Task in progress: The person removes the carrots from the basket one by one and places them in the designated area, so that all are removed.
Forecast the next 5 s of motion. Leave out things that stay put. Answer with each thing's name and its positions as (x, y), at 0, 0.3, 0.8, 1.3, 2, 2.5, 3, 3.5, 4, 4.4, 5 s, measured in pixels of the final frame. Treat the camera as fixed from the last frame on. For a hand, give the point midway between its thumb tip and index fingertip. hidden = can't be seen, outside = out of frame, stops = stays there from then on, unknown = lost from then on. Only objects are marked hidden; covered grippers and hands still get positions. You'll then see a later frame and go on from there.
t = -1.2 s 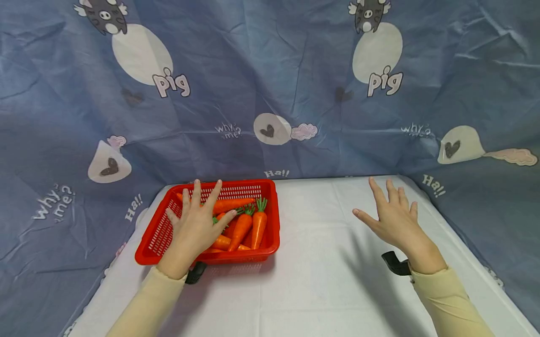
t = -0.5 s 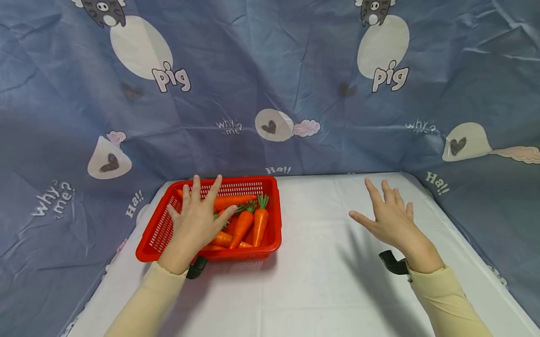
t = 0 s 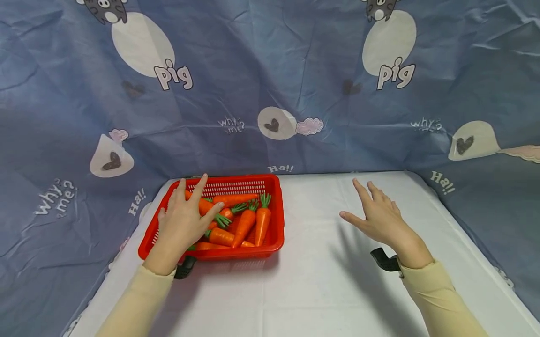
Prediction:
left hand: (209, 190) (190, 191) (154, 204) (147, 221) (151, 234) (150, 235) (149, 235) (145, 237) stops
right hand: (342, 196) (324, 196) (304, 195) (289, 194) (272, 191) (263, 188) (257, 186) (245, 186) (234, 188) (229, 191) (230, 200)

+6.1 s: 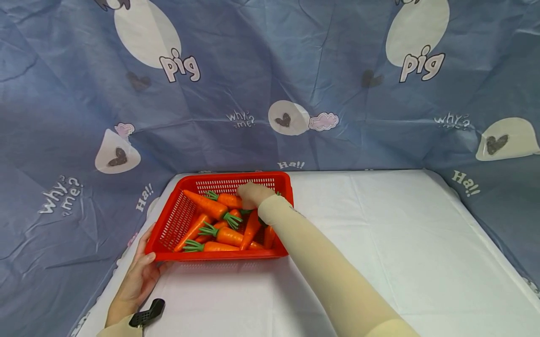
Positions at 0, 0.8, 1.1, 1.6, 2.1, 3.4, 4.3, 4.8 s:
orange toy carrot: (236, 201) (239, 202) (240, 199) (242, 191) (247, 184) (266, 179) (298, 179) (309, 184)
right hand: (237, 205) (242, 203) (242, 200) (239, 193) (244, 187) (262, 185) (292, 186) (304, 190)

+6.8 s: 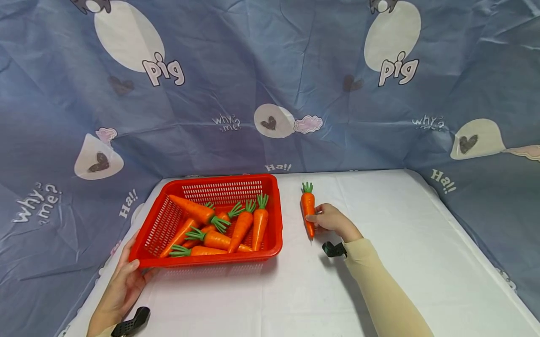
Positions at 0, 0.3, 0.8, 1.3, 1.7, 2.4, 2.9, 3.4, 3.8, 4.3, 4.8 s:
orange toy carrot: (309, 213) (309, 212) (309, 213) (309, 213) (309, 213) (296, 217) stops
right hand: (305, 216) (305, 218) (305, 217) (305, 216) (306, 215) (305, 204) (293, 195) (272, 192) (257, 195) (245, 203) (239, 208)

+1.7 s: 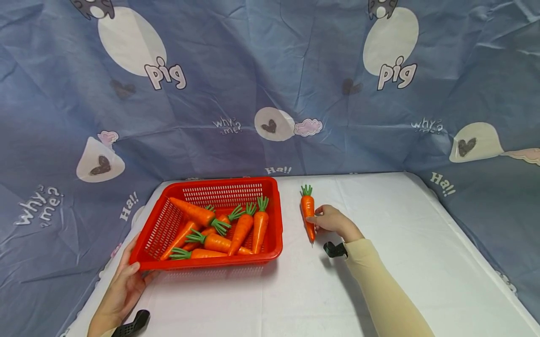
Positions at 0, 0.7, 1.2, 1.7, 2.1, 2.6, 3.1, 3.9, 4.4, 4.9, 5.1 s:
orange toy carrot: (309, 214) (297, 217) stops
right hand: (306, 217) (305, 206) (293, 197) (272, 194) (258, 197) (246, 205) (240, 211) (236, 217) (235, 222) stops

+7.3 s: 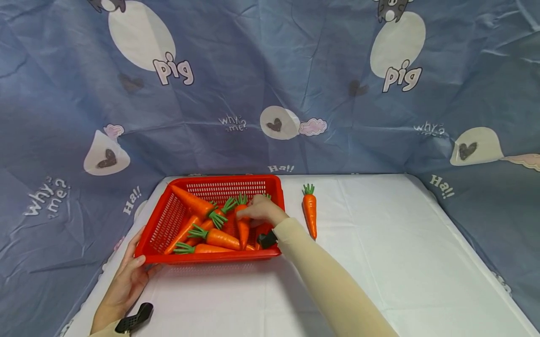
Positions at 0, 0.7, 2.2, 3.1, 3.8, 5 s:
orange toy carrot: (243, 223) (244, 220) (261, 205) (280, 197) (306, 192) (329, 198)
right hand: (240, 215) (239, 212) (255, 193) (275, 186) (301, 181) (325, 188)

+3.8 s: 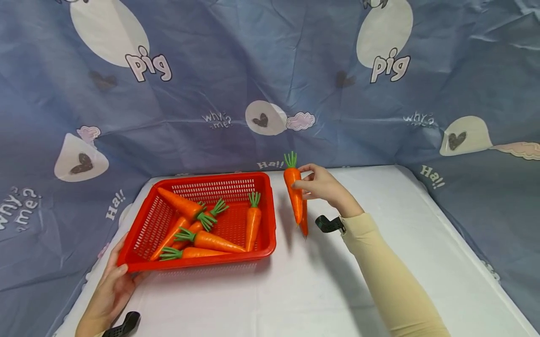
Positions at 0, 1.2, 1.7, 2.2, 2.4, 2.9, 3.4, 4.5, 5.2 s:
orange toy carrot: (294, 190) (319, 194) (323, 199) (323, 204) (321, 204) (319, 206) (319, 208) stops
right hand: (290, 178) (315, 184) (318, 189) (318, 194) (317, 194) (315, 197) (315, 198) (314, 198) (314, 191)

